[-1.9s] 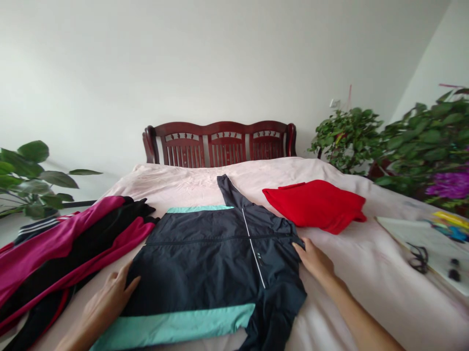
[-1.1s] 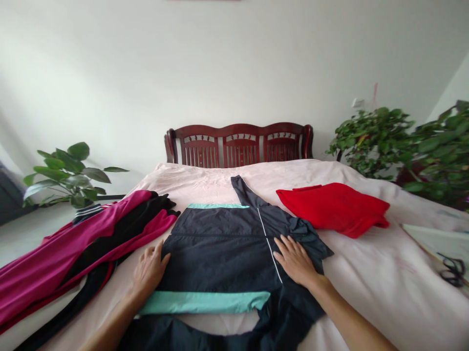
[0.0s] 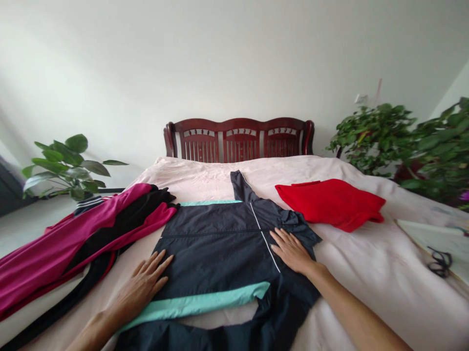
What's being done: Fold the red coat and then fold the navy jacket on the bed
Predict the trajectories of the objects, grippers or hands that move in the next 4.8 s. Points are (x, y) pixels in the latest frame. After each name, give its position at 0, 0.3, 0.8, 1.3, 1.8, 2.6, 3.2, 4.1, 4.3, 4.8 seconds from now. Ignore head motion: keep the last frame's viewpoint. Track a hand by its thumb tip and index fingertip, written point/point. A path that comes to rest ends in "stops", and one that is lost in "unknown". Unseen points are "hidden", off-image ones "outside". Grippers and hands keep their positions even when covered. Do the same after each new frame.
left hand: (166, 277)/(174, 258) (143, 321)/(157, 303) unknown
right hand: (274, 247)/(270, 234) (287, 256)/(278, 249) (304, 313)/(284, 303) (288, 232)/(283, 242) (289, 251)/(288, 255) (295, 248)/(296, 251) (295, 249)/(296, 251) (285, 236)/(285, 228) (263, 249)/(258, 233) (254, 256)/(254, 237)

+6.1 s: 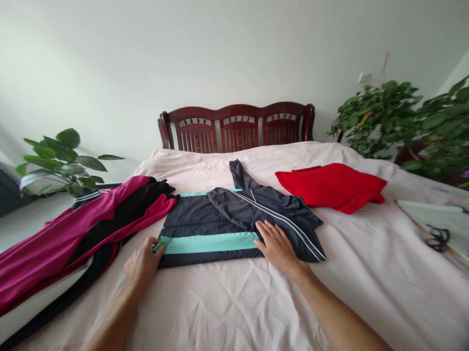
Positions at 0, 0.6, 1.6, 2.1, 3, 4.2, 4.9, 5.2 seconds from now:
left hand: (165, 242)/(159, 245) (176, 245)/(179, 238) (182, 249)/(181, 235) (183, 249)/(182, 235) (263, 265)/(264, 241) (236, 229)/(235, 226) (208, 225)/(205, 221) (188, 225)/(189, 222)
right hand: (256, 240)/(255, 223) (257, 239)/(255, 223) (265, 232)/(266, 221) (271, 228)/(270, 222) (256, 189)/(258, 186) (264, 241)/(249, 238) (273, 238)/(267, 227) (278, 238)/(269, 227)

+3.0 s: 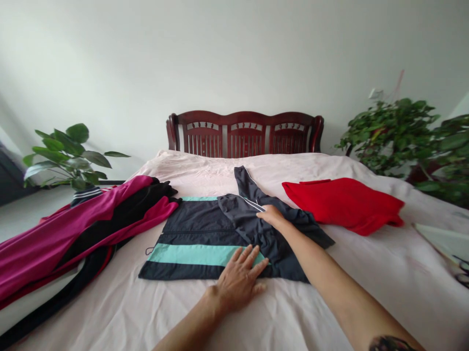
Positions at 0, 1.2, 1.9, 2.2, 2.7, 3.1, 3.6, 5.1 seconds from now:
left hand: (269, 286)/(270, 259) (240, 241)/(239, 238) (210, 235)/(207, 230) (189, 233)/(190, 230) unknown
right hand: (262, 199)/(265, 196) (270, 258)/(253, 252) (280, 255)/(273, 242) (284, 256)/(275, 242) (310, 260)/(290, 248) (310, 254)/(288, 238) (297, 257)/(277, 247) (291, 267)/(278, 269)

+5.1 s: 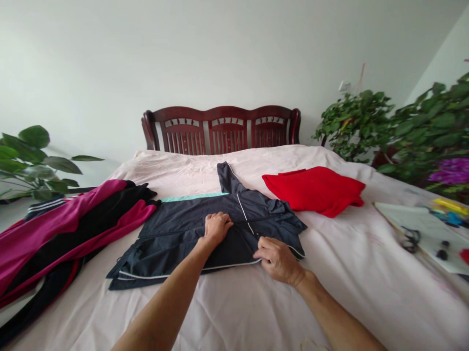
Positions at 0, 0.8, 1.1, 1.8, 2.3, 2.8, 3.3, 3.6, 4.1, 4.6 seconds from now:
left hand: (232, 223)/(230, 225) (150, 248)/(150, 237) (147, 245)/(148, 236) (146, 248)/(144, 238) (140, 248)/(147, 238) (167, 249)/(166, 233) (163, 253)/(165, 236) (161, 238)/(166, 235) (159, 201)/(157, 205) (166, 202)/(165, 200)
right hand: (267, 255)/(255, 258) (279, 239)/(266, 235) (288, 250)/(269, 239) (217, 238)/(214, 225) (215, 239)/(215, 227) (211, 249)/(210, 233) (258, 247)/(250, 229) (259, 233)/(253, 221) (243, 191)/(241, 185) unknown

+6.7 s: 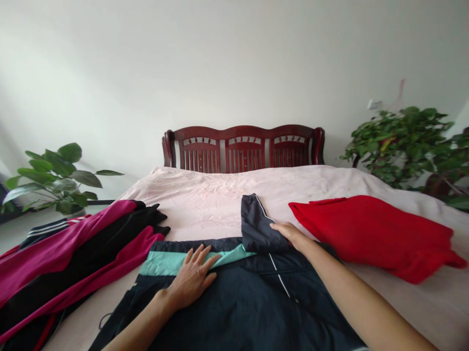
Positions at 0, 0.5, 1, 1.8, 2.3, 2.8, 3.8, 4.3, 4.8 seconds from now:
left hand: (214, 273)/(221, 256) (208, 262)/(213, 247) (204, 260)/(211, 255) (204, 261)/(212, 256) (206, 264)/(211, 248) (166, 243)/(161, 221) unknown
right hand: (268, 227)/(269, 231) (257, 252)/(241, 253) (252, 246)/(243, 247) (248, 222)/(246, 225) (244, 264)/(231, 260) (286, 257)/(271, 248) (274, 236)/(279, 244) (287, 231)/(279, 228) (278, 230)/(278, 237)

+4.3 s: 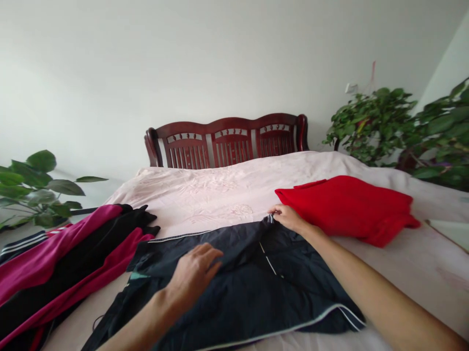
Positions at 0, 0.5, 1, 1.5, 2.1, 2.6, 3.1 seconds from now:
left hand: (216, 259)/(221, 256) (230, 238)/(238, 238) (235, 260)/(241, 258) (239, 261)/(248, 251) (229, 246)/(234, 244) (230, 245)/(233, 243) (243, 266)/(250, 259)
right hand: (273, 216)/(266, 214) (265, 216)/(266, 222) (272, 222)/(268, 223) (266, 229)/(265, 226) (282, 225)/(270, 213) (272, 223)/(272, 221) (265, 227)/(269, 230)

